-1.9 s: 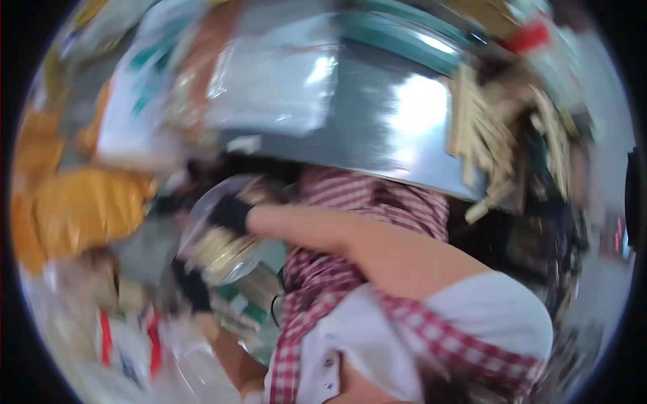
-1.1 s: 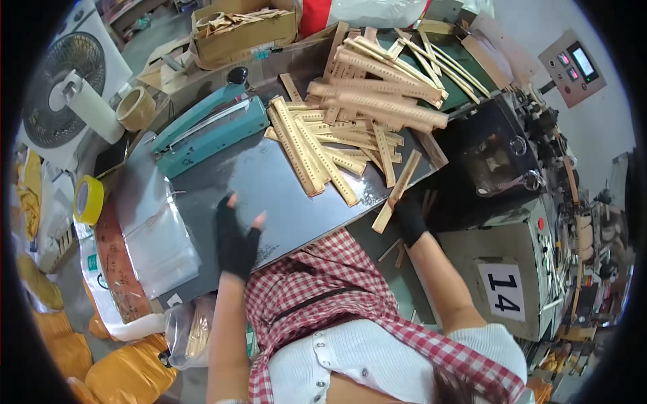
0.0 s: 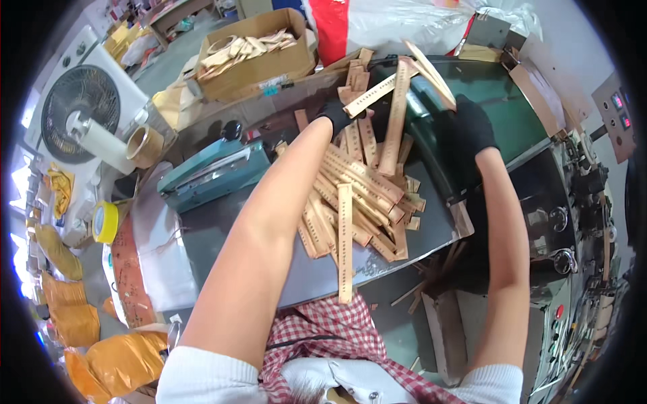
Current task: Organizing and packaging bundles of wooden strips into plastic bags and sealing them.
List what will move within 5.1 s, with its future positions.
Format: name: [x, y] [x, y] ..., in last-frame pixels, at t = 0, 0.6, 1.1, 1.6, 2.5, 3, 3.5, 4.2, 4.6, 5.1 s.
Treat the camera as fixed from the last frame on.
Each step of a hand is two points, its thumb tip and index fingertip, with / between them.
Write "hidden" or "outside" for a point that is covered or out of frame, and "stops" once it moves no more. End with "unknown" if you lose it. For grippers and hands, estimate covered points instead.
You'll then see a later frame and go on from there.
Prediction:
bundle of wooden strips: [356, 197] [332, 191] [320, 197] [262, 252] [269, 265] [270, 262] [284, 271] [271, 274] [282, 265] [278, 246]
left hand: [370, 119]/[361, 102] [299, 39]/[291, 37] [289, 199]/[272, 198] [274, 281]/[247, 258] [240, 279]/[214, 262] [238, 280]/[213, 265] [246, 280]/[231, 255] [239, 297]/[248, 289] [259, 285]/[217, 267] [249, 264]/[218, 242]
right hand: [447, 110]/[457, 106] [377, 49]/[400, 41] [337, 156]/[342, 152] [267, 320]/[278, 281] [264, 201]/[251, 198] [257, 189]/[252, 183] [259, 287]/[255, 266] [244, 310]/[239, 276] [296, 318]/[298, 301] [379, 359]/[382, 350]

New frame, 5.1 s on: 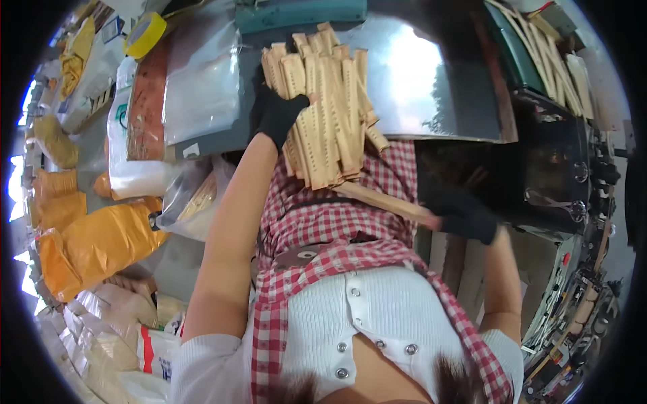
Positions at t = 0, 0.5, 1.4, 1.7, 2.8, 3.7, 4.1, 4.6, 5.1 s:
bundle of wooden strips: [321, 111] [314, 110] [327, 30] [337, 8] [291, 166] [304, 140] [310, 140] [310, 146] [308, 156]
small clear plastic bag: hidden hidden hidden hidden hidden hidden [205, 102] [227, 115] [278, 103]
left hand: [307, 98]/[276, 74] [288, 99]/[262, 72] [313, 38]/[276, 8] [355, 48]/outside [203, 94]/[194, 86] [197, 86]/[187, 75] [212, 87]/[215, 88] [199, 104]/[205, 112] [306, 166]/[302, 156]
right hand: [435, 221]/[437, 214] [379, 115]/[396, 95] [349, 65]/outside [326, 57]/outside [282, 108]/[271, 112] [285, 91]/[281, 98] [292, 90]/[286, 93] [304, 84]/[302, 90] [307, 145]/[295, 134]

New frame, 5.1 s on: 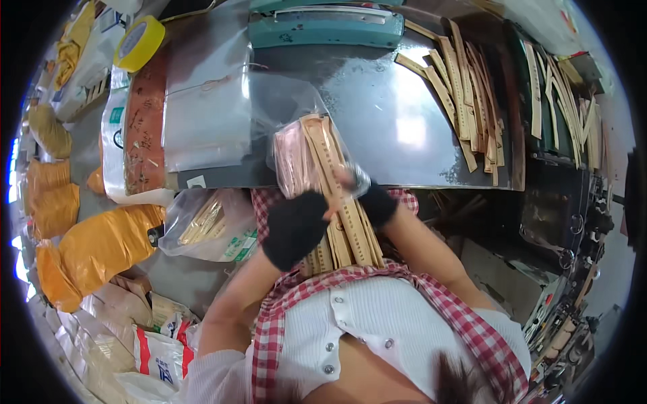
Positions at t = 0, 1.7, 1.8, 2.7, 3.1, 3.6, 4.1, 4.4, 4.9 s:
large plastic bag with green print: [207, 224] [207, 224] [207, 224] [207, 224] [207, 224] [213, 245] [232, 264] [234, 270] [240, 292]
bundle of wooden strips: [329, 197] [310, 189] [310, 182] [332, 86] [324, 91] [195, 238] [234, 268] [232, 272] hidden
small clear plastic bag: [301, 136] [305, 169] [309, 158] [331, 84] [324, 85] [191, 239] [234, 268] [232, 272] hidden
teal heat sealer: [326, 24] [326, 24] [326, 24] [317, 13] [331, 23] stops
left hand: [327, 210]/[324, 201] [316, 188]/[305, 153] [318, 173]/[309, 141] [296, 104]/[289, 94] [300, 129]/[283, 112] [177, 258]/[171, 255] [209, 303]/[204, 300] [218, 312]/[219, 309] [263, 263]/[212, 248]
right hand: [329, 186]/[314, 167] [316, 73]/[313, 53] [356, 17]/outside [382, 18]/outside [350, 75]/[354, 62] [212, 245]/[191, 231] [254, 247]/[244, 230] [254, 224]/[247, 220] [263, 240]/[264, 237]

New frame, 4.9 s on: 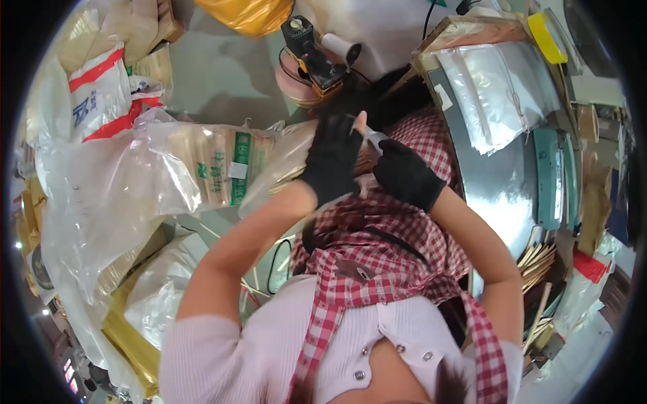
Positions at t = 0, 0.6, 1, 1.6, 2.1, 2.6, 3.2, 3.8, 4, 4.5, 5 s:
large plastic bag with green print: [283, 167] [319, 144] [291, 159] [306, 153] [307, 144] [305, 142] [324, 129] [282, 134] [278, 137] [272, 139] [320, 119]
black and orange bag stitching machine: [313, 59] [318, 45] [362, 89] [427, 125] [405, 110] [409, 115] [403, 95] [358, 104] [348, 110] [295, 114] [305, 172]
left hand: [360, 188]/[359, 123] [376, 154]/[381, 142] [337, 187]/[340, 171] [363, 168]/[369, 153] [375, 169]/[379, 153] [380, 155]/[385, 146] [279, 152]/[287, 141] [261, 148]/[261, 138] [250, 137]/[251, 137] [258, 137]/[299, 144] [322, 143]/[334, 137]
right hand: [385, 178]/[387, 177] [312, 57]/[318, 55] [383, 137]/[391, 106] [430, 168]/[437, 137] [408, 150]/[419, 115] [413, 154]/[420, 126] [401, 130]/[404, 129] [365, 117]/[361, 111] [351, 122]/[347, 114] [302, 131]/[302, 127] [339, 193]/[322, 172]

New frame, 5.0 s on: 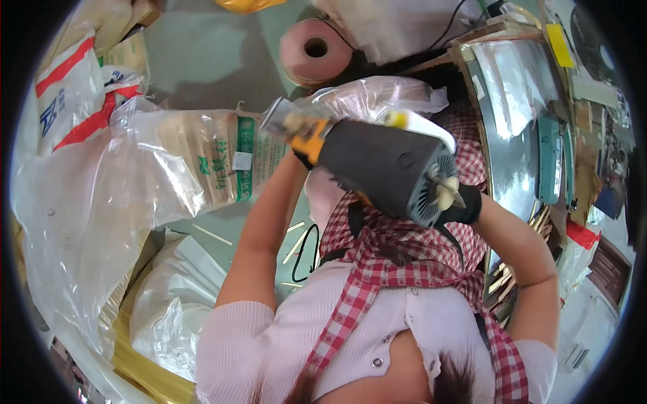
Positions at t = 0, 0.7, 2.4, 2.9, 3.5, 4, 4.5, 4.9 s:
large plastic bag with green print: [369, 101] [363, 103] [298, 131] [124, 34] [164, 22] stops
black and orange bag stitching machine: [372, 162] [408, 228] [403, 70] stops
bundle of wooden strips: [536, 227] [536, 227] [536, 227] [536, 227] [515, 238] [511, 232] [501, 183] [527, 209]
left hand: [352, 127]/[361, 120] [343, 121]/[340, 137] [247, 127]/[234, 108] outside [527, 222]/[516, 204] [499, 235]/[501, 208] [511, 173]/[520, 142] [518, 203]/[511, 206]
right hand: [415, 183]/[383, 160] [435, 263]/[411, 212] [375, 116]/[381, 86] [430, 60]/[426, 50] [525, 236]/[518, 237] [492, 226]/[497, 225] [517, 202]/[520, 205] [514, 211]/[513, 195]

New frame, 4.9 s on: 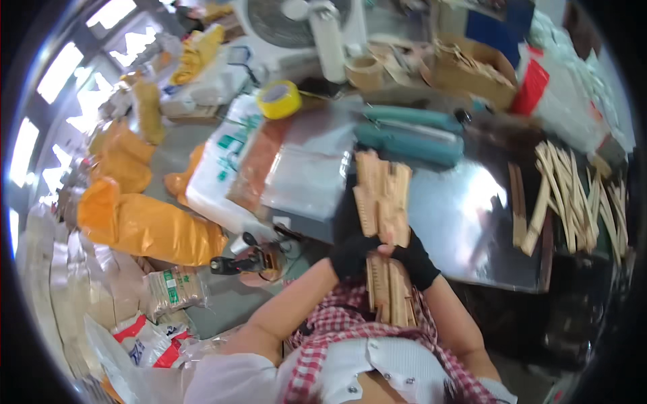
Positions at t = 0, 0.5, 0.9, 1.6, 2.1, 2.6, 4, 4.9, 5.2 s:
bundle of wooden strips: [386, 232] [454, 145] [436, 134] [405, 215] [384, 243] [391, 248] [387, 211] [379, 261] [429, 176]
small clear plastic bag: hidden hidden hidden hidden hidden [318, 184] [388, 198] [376, 262] [429, 167]
left hand: [390, 231]/[391, 238] [431, 212]/[403, 141] [443, 178]/[416, 118] [399, 205]/[413, 198] [367, 233]/[369, 218] [312, 173]/[309, 173] [364, 246]/[361, 227] [340, 306]/[344, 299] [330, 134]/[360, 121]
right hand: [385, 245]/[391, 226] [412, 227]/[422, 183] [419, 176]/[427, 138] [397, 199]/[400, 160] [399, 215]/[384, 204] [405, 209]/[392, 205] [404, 232]/[426, 222] [411, 303]/[415, 294] [512, 166]/[513, 133]

